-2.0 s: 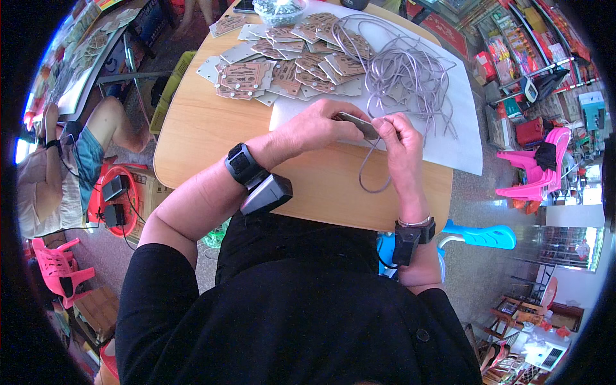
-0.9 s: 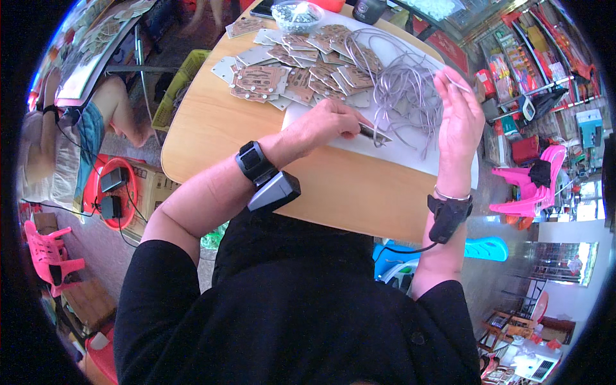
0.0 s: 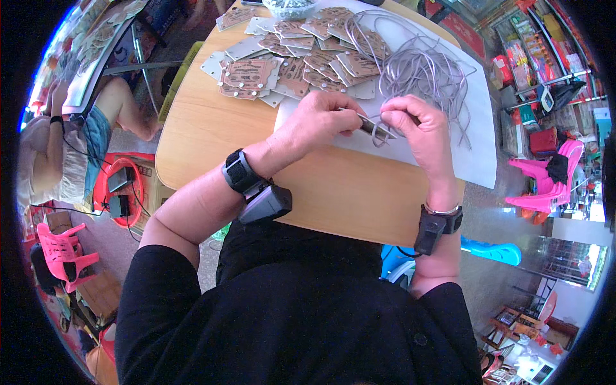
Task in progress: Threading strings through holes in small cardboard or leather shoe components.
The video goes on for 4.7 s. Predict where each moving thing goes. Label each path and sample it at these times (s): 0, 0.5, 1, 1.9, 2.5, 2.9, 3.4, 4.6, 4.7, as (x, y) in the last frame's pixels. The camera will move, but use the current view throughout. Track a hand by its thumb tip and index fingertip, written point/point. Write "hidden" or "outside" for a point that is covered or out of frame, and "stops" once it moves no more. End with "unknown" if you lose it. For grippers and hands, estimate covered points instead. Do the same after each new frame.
brown cardboard shoe cutout: (375, 128) (369, 133) (367, 129) (370, 138) (373, 124) (356, 118) (366, 110) (376, 131) (374, 121)
lavender string: (377, 133) (371, 143) (375, 144) (368, 140) (367, 118) (355, 103) (344, 112) (448, 114) (446, 142)
left hand: (356, 121)/(360, 122) (355, 127)/(361, 120) (355, 124)/(365, 113) (357, 123)/(367, 117) (355, 118)/(356, 113) (353, 109)/(354, 108) (358, 111)/(354, 106) (363, 114)/(360, 122) (359, 106)/(360, 114)
right hand: (395, 110)/(390, 102) (379, 129)/(373, 121) (379, 124)/(378, 123) (374, 123)/(375, 122) (373, 126)/(371, 111) (360, 126)/(364, 118) (308, 179)/(304, 169) (575, 104)/(560, 69) (550, 161)/(536, 120)

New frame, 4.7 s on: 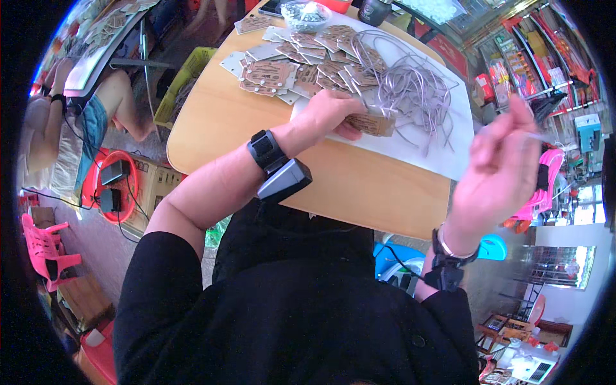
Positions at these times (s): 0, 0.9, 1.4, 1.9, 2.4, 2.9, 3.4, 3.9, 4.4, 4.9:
brown cardboard shoe cutout: (372, 123) (370, 108) (366, 101) stops
lavender string: (438, 122) (367, 117) (364, 129) (364, 125) (363, 118) (363, 118) (365, 115) stops
left hand: (360, 110)/(359, 118) (356, 97)/(359, 104) (356, 96)/(357, 101) (354, 97)/(355, 101) (354, 96)/(355, 103) (355, 97)/(354, 103) (353, 98)/(360, 105) (354, 99)/(360, 107) (355, 101)/(354, 104) (355, 100)/(354, 103)
right hand: (512, 126)/(499, 103) (367, 128)/(367, 134) (368, 123)/(362, 129) (366, 122)/(360, 128) (363, 116)/(362, 123) (367, 117)/(362, 124) (366, 115)/(366, 120) (367, 115)/(364, 121) (365, 114)/(358, 119) (366, 116)/(366, 116)

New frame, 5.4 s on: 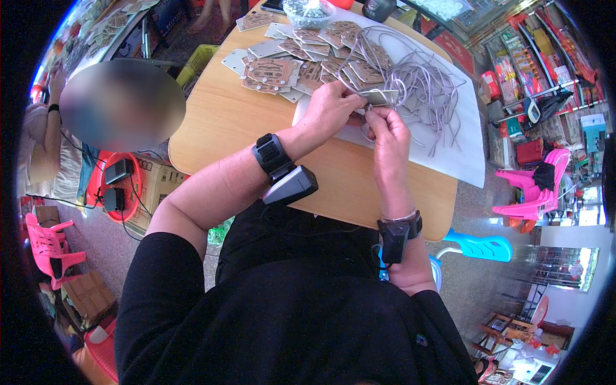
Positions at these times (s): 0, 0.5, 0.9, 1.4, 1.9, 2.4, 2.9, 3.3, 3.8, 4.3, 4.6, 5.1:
brown cardboard shoe cutout: (377, 98) (377, 98) (378, 100) (379, 98) (381, 100) (380, 100) (379, 102) (374, 104) (369, 106) (377, 123) (380, 130) (357, 130)
lavender string: (370, 110) (368, 111) (368, 111) (367, 112) (369, 111) (370, 108) (372, 101) (369, 98) (367, 109) (376, 102) (384, 118) (364, 118)
left hand: (361, 98)/(360, 100) (360, 97)/(361, 98) (362, 98)/(363, 98) (364, 99)/(363, 99) (366, 99)/(366, 100) (365, 101)/(367, 102) (364, 102)/(362, 104) (364, 103)/(363, 103) (355, 102)/(351, 96) (363, 118)/(362, 120) (368, 115)/(369, 117) (363, 91)/(364, 101)
right hand: (371, 112)/(364, 113) (373, 111)/(369, 111) (373, 114)/(370, 113) (374, 110)/(367, 115) (371, 112)/(368, 114) (379, 109)/(367, 112) (373, 110)/(377, 112) (375, 113)/(377, 106) (387, 118)/(384, 114) (445, 68)/(451, 59) (391, 128)/(395, 125) (369, 146)/(383, 153)

